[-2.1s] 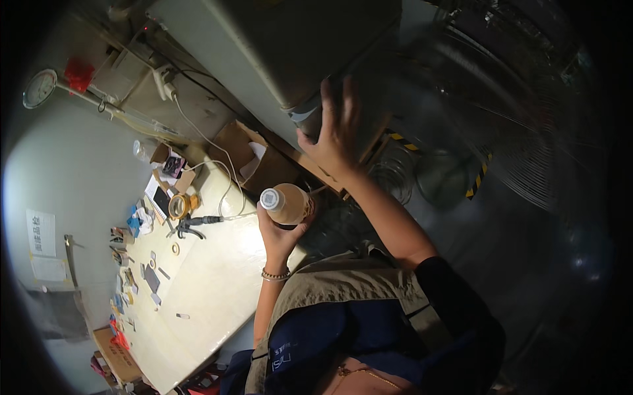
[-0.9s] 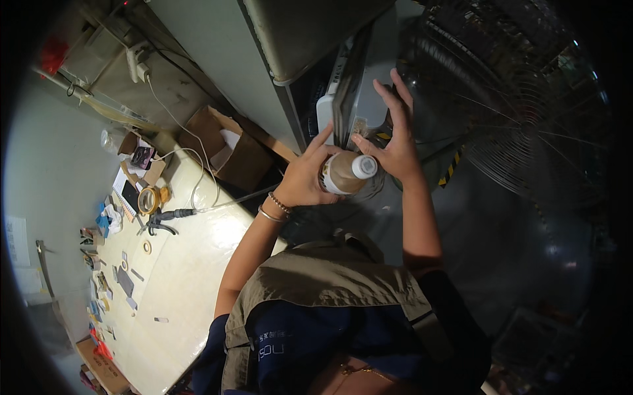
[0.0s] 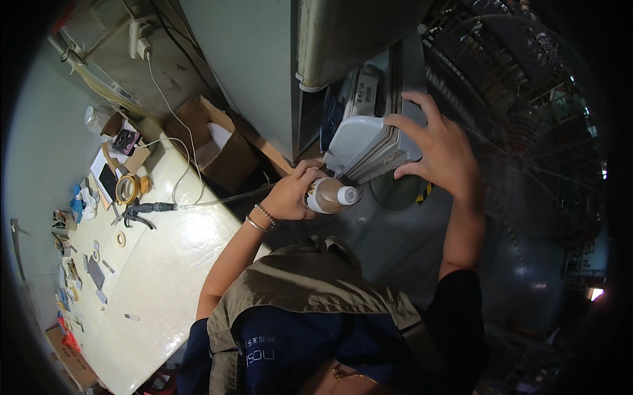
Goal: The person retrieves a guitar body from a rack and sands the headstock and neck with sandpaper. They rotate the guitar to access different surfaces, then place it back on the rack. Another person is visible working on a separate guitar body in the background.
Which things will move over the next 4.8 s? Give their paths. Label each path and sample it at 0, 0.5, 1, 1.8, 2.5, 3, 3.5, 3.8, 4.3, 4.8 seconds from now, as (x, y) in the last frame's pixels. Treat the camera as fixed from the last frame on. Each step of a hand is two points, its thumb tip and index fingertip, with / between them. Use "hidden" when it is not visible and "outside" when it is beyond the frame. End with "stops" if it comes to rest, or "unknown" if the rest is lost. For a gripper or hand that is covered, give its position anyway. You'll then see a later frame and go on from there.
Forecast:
milk tea bottle with white cap: (326, 196) (305, 170) (289, 95) (287, 101) hidden hidden hidden hidden hidden hidden
grey lower refrigerator door: (394, 123) (422, 128) (416, 115) (414, 117) (337, 113) (333, 116) (358, 109) (359, 109) (362, 107) (388, 107)
left hand: (317, 215)/(326, 178) (313, 186)/(301, 157) (306, 103)/(287, 91) (316, 129)/(291, 120) (305, 241)/(300, 229) (319, 126)/(295, 124) (350, 148)/(331, 150) (352, 147)/(329, 145) (339, 139)/(318, 131) (347, 126)/(341, 109)
right hand: (404, 171)/(395, 120) (438, 178)/(440, 142) (460, 149)/(462, 141) (457, 151)/(459, 141) (348, 217)/(345, 215) (332, 264)/(330, 256) (329, 188)/(354, 156) (328, 185)/(351, 155) (352, 152)/(390, 122) (376, 144)/(397, 122)

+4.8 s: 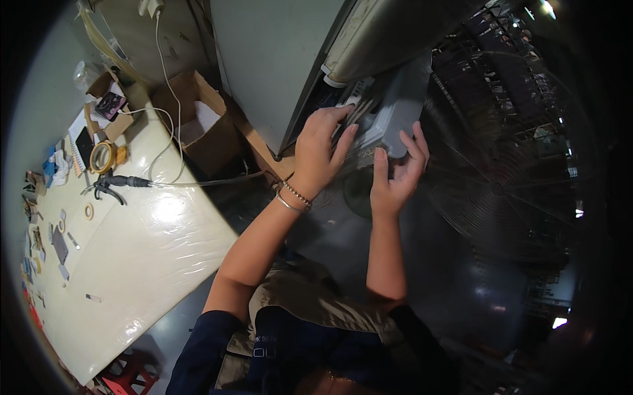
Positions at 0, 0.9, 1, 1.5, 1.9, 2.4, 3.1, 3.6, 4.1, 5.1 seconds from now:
grey lower refrigerator door: (391, 117) (401, 124) (402, 125) (401, 123) (400, 122) (399, 119) (402, 130) (397, 129) (400, 133) (397, 127)
left hand: (351, 127)/(349, 109) (372, 141)/(376, 129) (372, 139)/(376, 128) (377, 147)/(380, 132) (377, 162)/(380, 133) (389, 177)/(381, 125) (371, 99)/(392, 84) (371, 98)/(394, 85) (384, 81)/(401, 73) (359, 168)/(378, 140)
right hand: (377, 150)/(403, 133) (406, 165)/(429, 151) (407, 164)/(429, 152) (401, 164)/(423, 148) (397, 169)/(419, 149) (402, 171)/(419, 152) (413, 175)/(424, 157) (400, 166)/(411, 152) (406, 174)/(420, 158) (406, 165)/(415, 148)

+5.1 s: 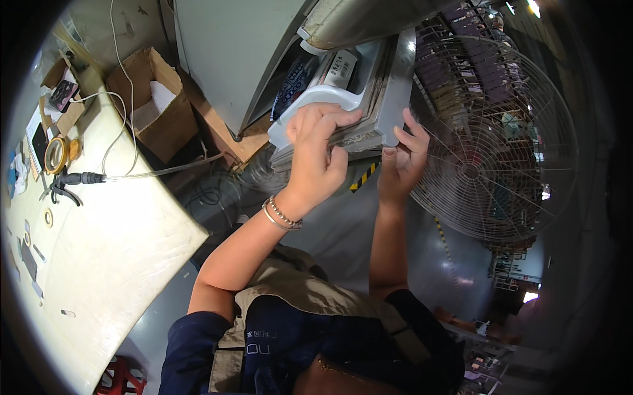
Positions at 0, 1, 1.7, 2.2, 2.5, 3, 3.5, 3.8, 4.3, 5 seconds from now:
grey lower refrigerator door: (376, 104) (308, 90) (285, 102) (285, 102) hidden hidden hidden hidden hidden hidden
small unfinished wooden guitar: hidden hidden hidden hidden hidden outside outside outside outside (106, 384)
left hand: (334, 149)/(358, 118) (264, 227)/(255, 231) (224, 308)/(224, 295) (221, 343)/(218, 338) (233, 342)/(236, 336) outside unknown
right hand: (388, 147)/(397, 128) (349, 148)/(360, 106) (271, 280)/(261, 269) (229, 306)/(216, 304) (189, 301)/(177, 294) (155, 331)/(151, 326) (154, 362)/(150, 355) (163, 389)/(158, 382) outside/(166, 393) (101, 342)/(107, 344)

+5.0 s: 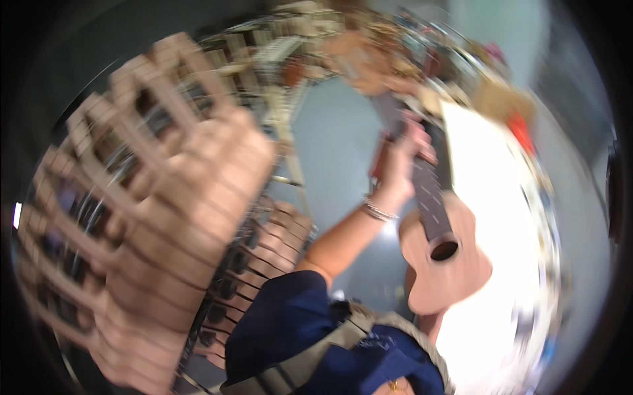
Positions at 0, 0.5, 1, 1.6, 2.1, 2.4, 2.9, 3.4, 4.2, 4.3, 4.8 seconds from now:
small unfinished wooden guitar: (440, 237) (452, 333) (450, 340) (463, 322) (466, 319) (461, 327) (444, 331) (452, 330) (458, 294) (473, 280) (467, 255)
left hand: (415, 122)/(415, 120) (495, 290)/(497, 287) (506, 285)/(509, 290) (503, 262)/(505, 270) (503, 261)/(505, 270) (505, 265)/(506, 276) (518, 282)/(513, 283) (534, 311)/(530, 296) (540, 273)/(542, 251) (543, 257)/(544, 233) (540, 255)/(545, 247)
right hand: (445, 307)/(436, 297) outside/(467, 388) outside outside/(480, 391) outside/(481, 391) outside outside/(455, 392) outside/(451, 391) (469, 365)/(463, 352) (473, 345)/(462, 340) (496, 314)/(499, 317)

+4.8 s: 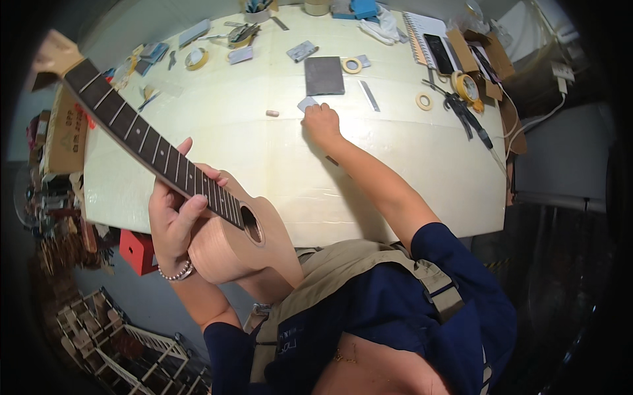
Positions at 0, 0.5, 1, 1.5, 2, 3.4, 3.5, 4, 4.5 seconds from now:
small unfinished wooden guitar: (232, 232) (288, 187) (318, 208) (320, 212) (323, 212) (321, 213) (322, 212) (304, 199) (301, 180)
small folded light grey sandpaper: (308, 104) (343, 144) (388, 200) (364, 190) (358, 189) (358, 195) (350, 187) (394, 129) (346, 90)
left hand: (200, 194)/(187, 144) (330, 146)/(334, 127) (360, 167)/(360, 180) (361, 166)/(362, 178) (367, 168)/(367, 181) (361, 173)/(365, 182) (361, 171)/(365, 181) (343, 143)/(348, 142) (246, 115)/(223, 69)
right hand: (306, 123)/(310, 115) (339, 122)/(339, 108) (382, 192)/(384, 190) (352, 193)/(358, 187) (347, 190)/(356, 187) (346, 192)/(355, 190) (344, 191)/(352, 188) (396, 121)/(399, 120) (376, 183)/(348, 193)

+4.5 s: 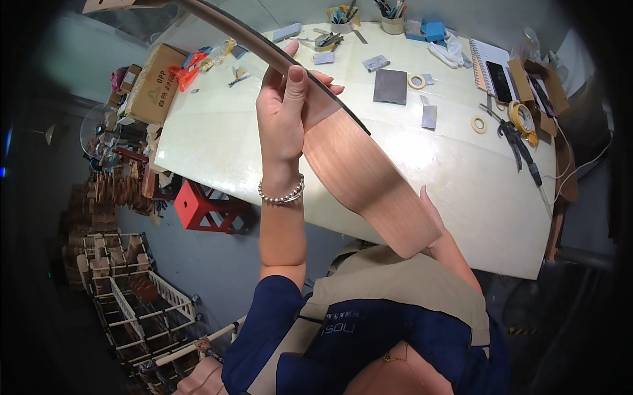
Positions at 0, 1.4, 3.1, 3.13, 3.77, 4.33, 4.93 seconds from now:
small unfinished wooden guitar: (346, 153) (371, 162) (359, 185) (356, 186) (331, 211) (312, 249) (337, 204)
left hand: (302, 70)/(298, 51) (299, 167)/(278, 136) (273, 185)/(263, 178) (271, 189)/(261, 181) (248, 226)/(253, 216) (280, 232)/(289, 220) (274, 228)/(282, 217)
right hand: (419, 188)/(393, 193) (433, 198)/(438, 183) (430, 215)/(451, 175) (428, 216)/(449, 175) (410, 220)/(420, 177) (368, 274)/(360, 212) (426, 221)/(406, 175)

